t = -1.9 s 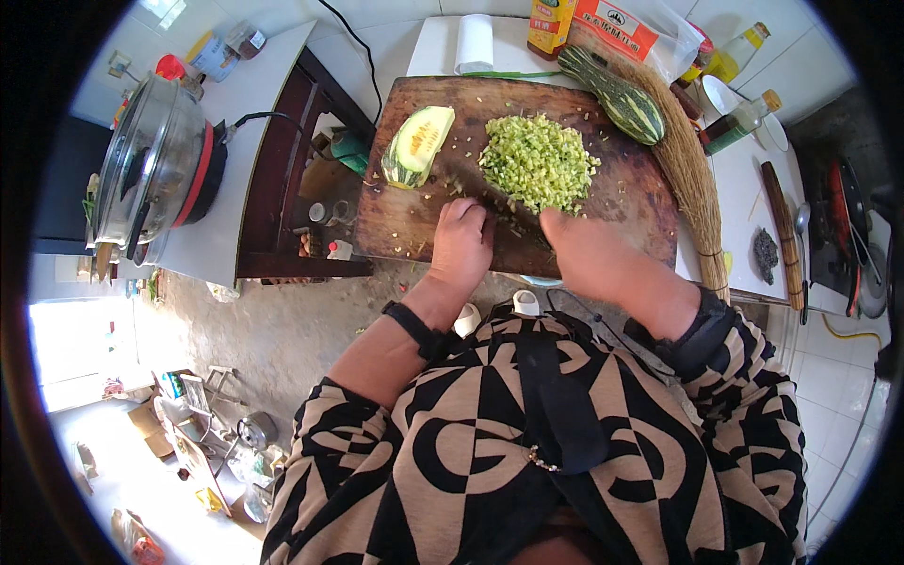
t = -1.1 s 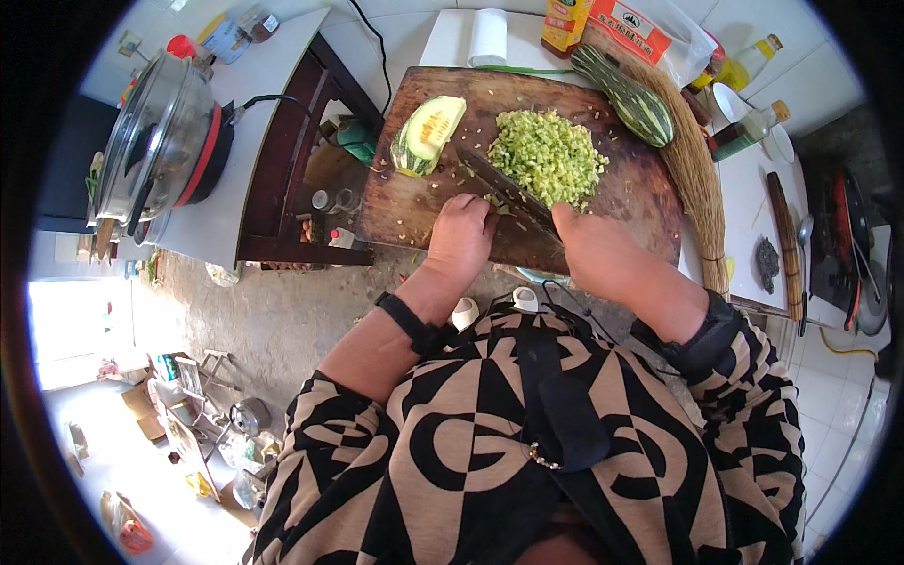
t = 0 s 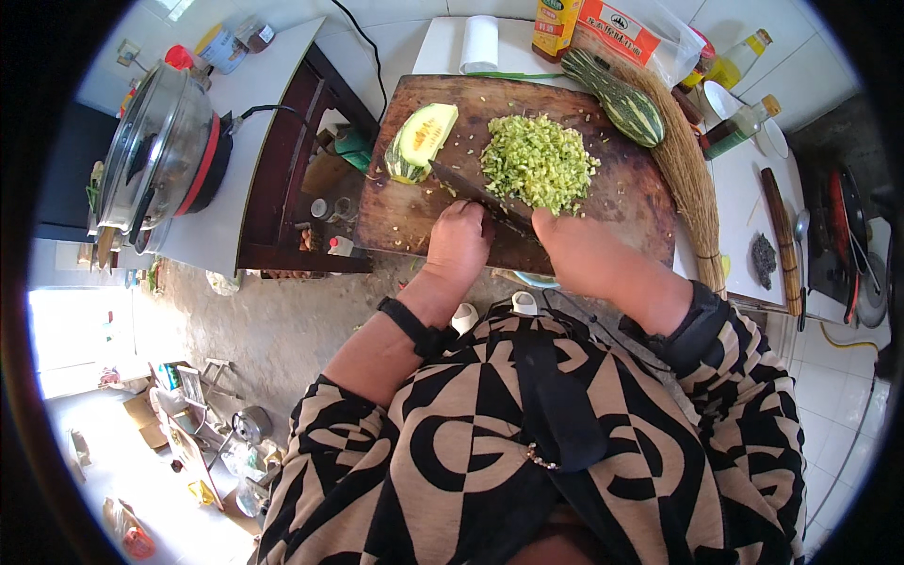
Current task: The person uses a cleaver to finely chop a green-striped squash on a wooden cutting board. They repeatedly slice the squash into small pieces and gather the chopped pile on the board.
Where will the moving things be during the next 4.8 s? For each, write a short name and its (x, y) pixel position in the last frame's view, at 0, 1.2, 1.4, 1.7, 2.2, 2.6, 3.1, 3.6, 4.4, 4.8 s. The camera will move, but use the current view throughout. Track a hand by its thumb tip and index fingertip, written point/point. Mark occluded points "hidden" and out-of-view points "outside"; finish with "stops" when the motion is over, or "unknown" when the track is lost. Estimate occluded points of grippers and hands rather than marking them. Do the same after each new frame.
cleaver with wooden handle: (487, 201) (540, 140) (532, 146) (525, 150) (550, 129) (562, 117) (560, 137) (608, 146) (607, 173) (606, 175)
cut piece of striped squash: (421, 143) (421, 143) (421, 143) (421, 143) (421, 143) (421, 143) (421, 143) (421, 143) (433, 129) (430, 124)
left hand: (485, 227)/(479, 220) (444, 236)/(434, 214) (425, 237)/(409, 215) (444, 234)/(435, 215) (448, 228)/(407, 198) (523, 224)/(493, 174) (510, 206)/(505, 172) (590, 184)/(575, 130) (443, 159)/(410, 119) (416, 119)/(434, 113)
right hand: (565, 253)/(553, 232) (613, 193)/(607, 171) (606, 193)/(596, 172) (590, 198)/(585, 177) (599, 184)/(596, 164) (589, 173)/(596, 165) (578, 178)/(581, 168) (616, 199)/(610, 182) (624, 227)/(622, 210) (616, 231)/(618, 212)

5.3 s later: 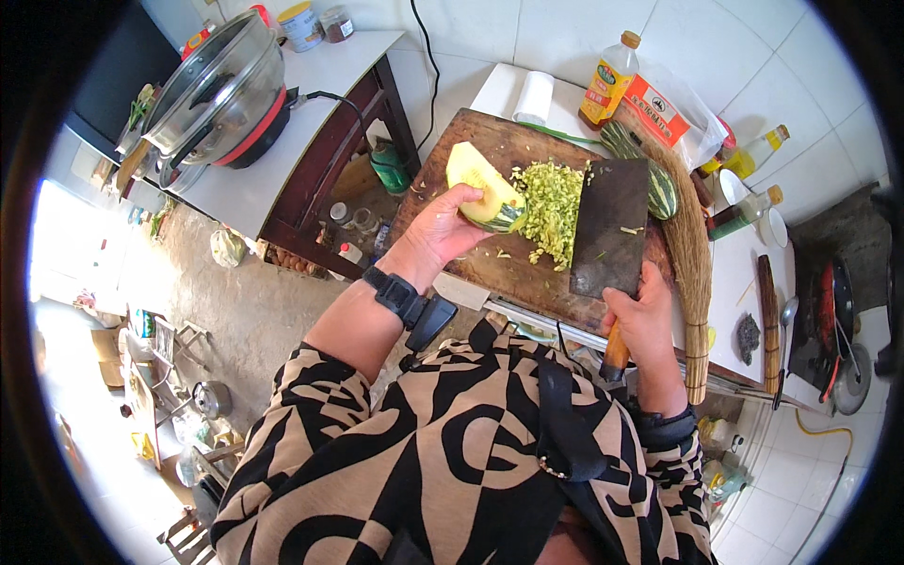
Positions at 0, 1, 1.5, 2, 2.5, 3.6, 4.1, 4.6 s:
cleaver with wooden handle: (610, 229) (520, 227) (498, 234) (518, 217) (481, 250) (604, 184) (570, 176) (580, 183)
cut piece of striped squash: (484, 188) (451, 187) (502, 182) (439, 192) (485, 178) (419, 202) (432, 201) (444, 195)
left hand: (482, 192)/(492, 176) (480, 195)/(497, 180) (456, 180)/(501, 174) (479, 204)/(488, 174) (463, 197)/(475, 168) (425, 214)/(431, 176) (403, 194)/(437, 173) (410, 190)/(437, 179)
right hand: (609, 288)/(619, 272) (599, 301)/(582, 268) (574, 307)/(556, 263) (587, 301)/(573, 249) (571, 317)/(549, 266) (627, 271)/(625, 220) (587, 265)/(588, 224) (580, 269)/(580, 256)

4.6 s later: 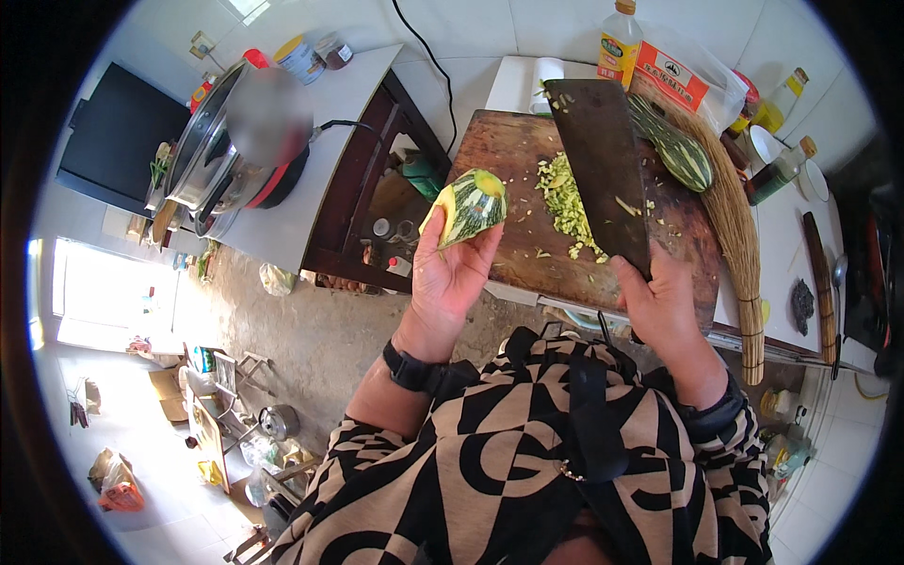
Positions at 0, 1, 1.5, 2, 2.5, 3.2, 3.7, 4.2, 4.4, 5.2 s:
cleaver with wooden handle: (605, 169) (548, 184) (506, 282) (482, 313) (472, 318) (461, 332) (457, 343) (446, 366) (447, 366) (426, 356)
cut piece of striped squash: (468, 206) (510, 219) (502, 204) (511, 213) (508, 218) (492, 225) (481, 240) (472, 244) (467, 247) (451, 245)
left hand: (434, 206)/(459, 190) (486, 237)/(512, 220) (455, 222)/(511, 209) (487, 211)/(516, 185) (513, 232)/(501, 192) (499, 262)/(503, 213) (457, 255)/(491, 217) (436, 259)/(477, 225) (431, 257)/(476, 225) (446, 258)/(464, 219)
right hand: (617, 261)/(617, 247) (607, 267)/(594, 225) (610, 292)/(580, 246) (597, 311)/(563, 262) (592, 317)/(553, 257) (591, 313)/(552, 271) (572, 321)/(525, 282) (560, 332)/(504, 302) (557, 331)/(503, 300) (547, 325)/(490, 288)

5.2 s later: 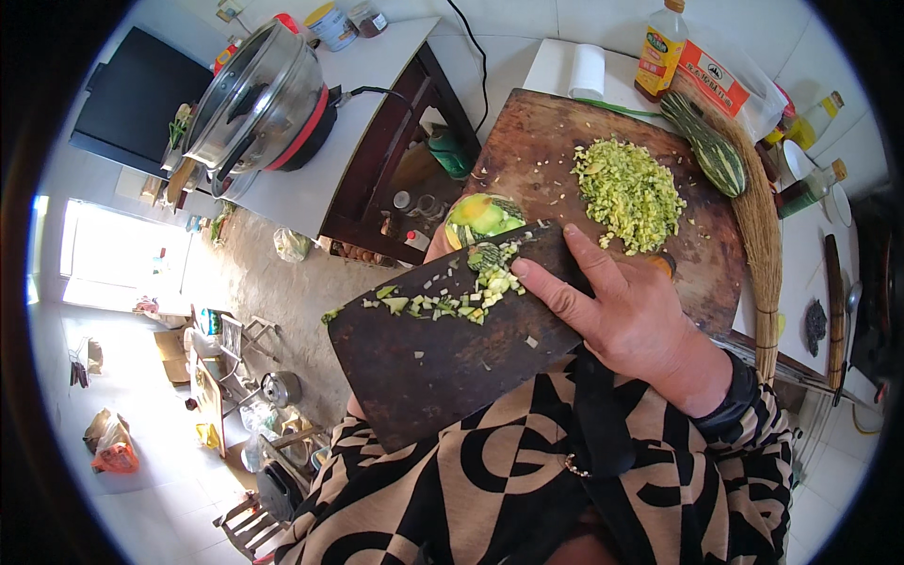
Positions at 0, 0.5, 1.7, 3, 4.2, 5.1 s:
cleaver with wooden handle: (452, 333) (488, 229) (459, 310) (608, 144) (676, 203) (684, 213)
cut piece of striped squash: (483, 220) (488, 301) (427, 240) (497, 272) (545, 177) (526, 169)
left hand: (478, 233)/(498, 195) (437, 259)/(490, 218) (451, 298)/(441, 231) (511, 308)/(504, 251) (556, 147)/(566, 148) (543, 144)/(550, 144)
right hand: (578, 312)/(527, 268) (584, 266)/(549, 209) (583, 283)/(525, 243) (626, 216)/(623, 213) (683, 272)/(678, 269) (688, 281)/(683, 280)

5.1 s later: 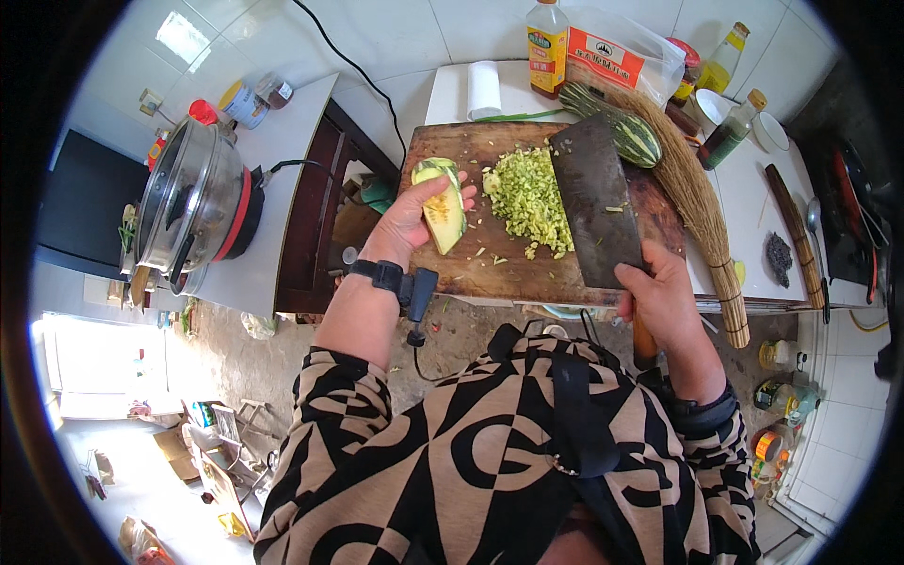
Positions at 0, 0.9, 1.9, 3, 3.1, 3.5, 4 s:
cleaver with wooden handle: (597, 202) (593, 207) (532, 208) (527, 213) (527, 215) (516, 223) (516, 224)
cut piece of striped squash: (441, 205) (429, 202) (425, 230) (497, 256) (496, 251) (502, 244) (499, 241)
left hand: (448, 177)/(459, 173) (434, 179)/(440, 168) (441, 214)/(434, 199) (498, 280)/(485, 233) (499, 273)/(485, 231) (502, 269)/(502, 238) (505, 272)/(509, 243)
right hand: (620, 266)/(615, 267) (617, 274)/(610, 269) (561, 253)/(554, 244) (585, 268)/(573, 239) (591, 273)/(577, 244) (590, 286)/(571, 250) (593, 280)/(577, 252)

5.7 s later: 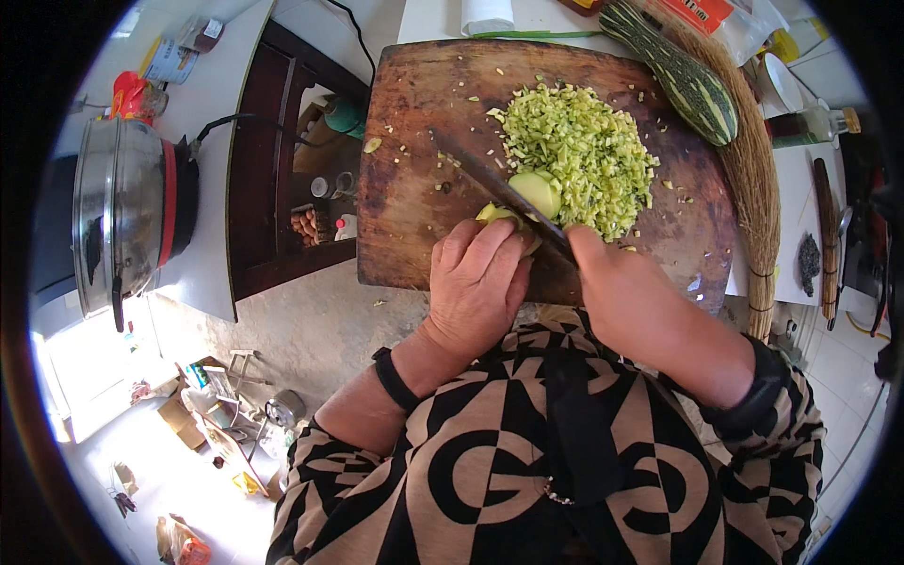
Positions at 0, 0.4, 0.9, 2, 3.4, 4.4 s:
cleaver with wooden handle: (506, 195) (534, 237) (486, 196) (652, 180) (631, 190) (541, 202)
cut piece of striped squash: (501, 219) (497, 219) (496, 217) (416, 237) (444, 216) (463, 216)
left hand: (514, 265)/(522, 236) (520, 265)/(525, 235) (518, 266)/(526, 235) (404, 229)/(392, 173) (469, 223)/(420, 165) (487, 241)/(441, 179)
right hand: (591, 284)/(584, 253) (636, 342)/(623, 297) (575, 273)/(568, 251) (675, 288)/(678, 261) (655, 300)/(656, 274) (612, 328)/(611, 290)

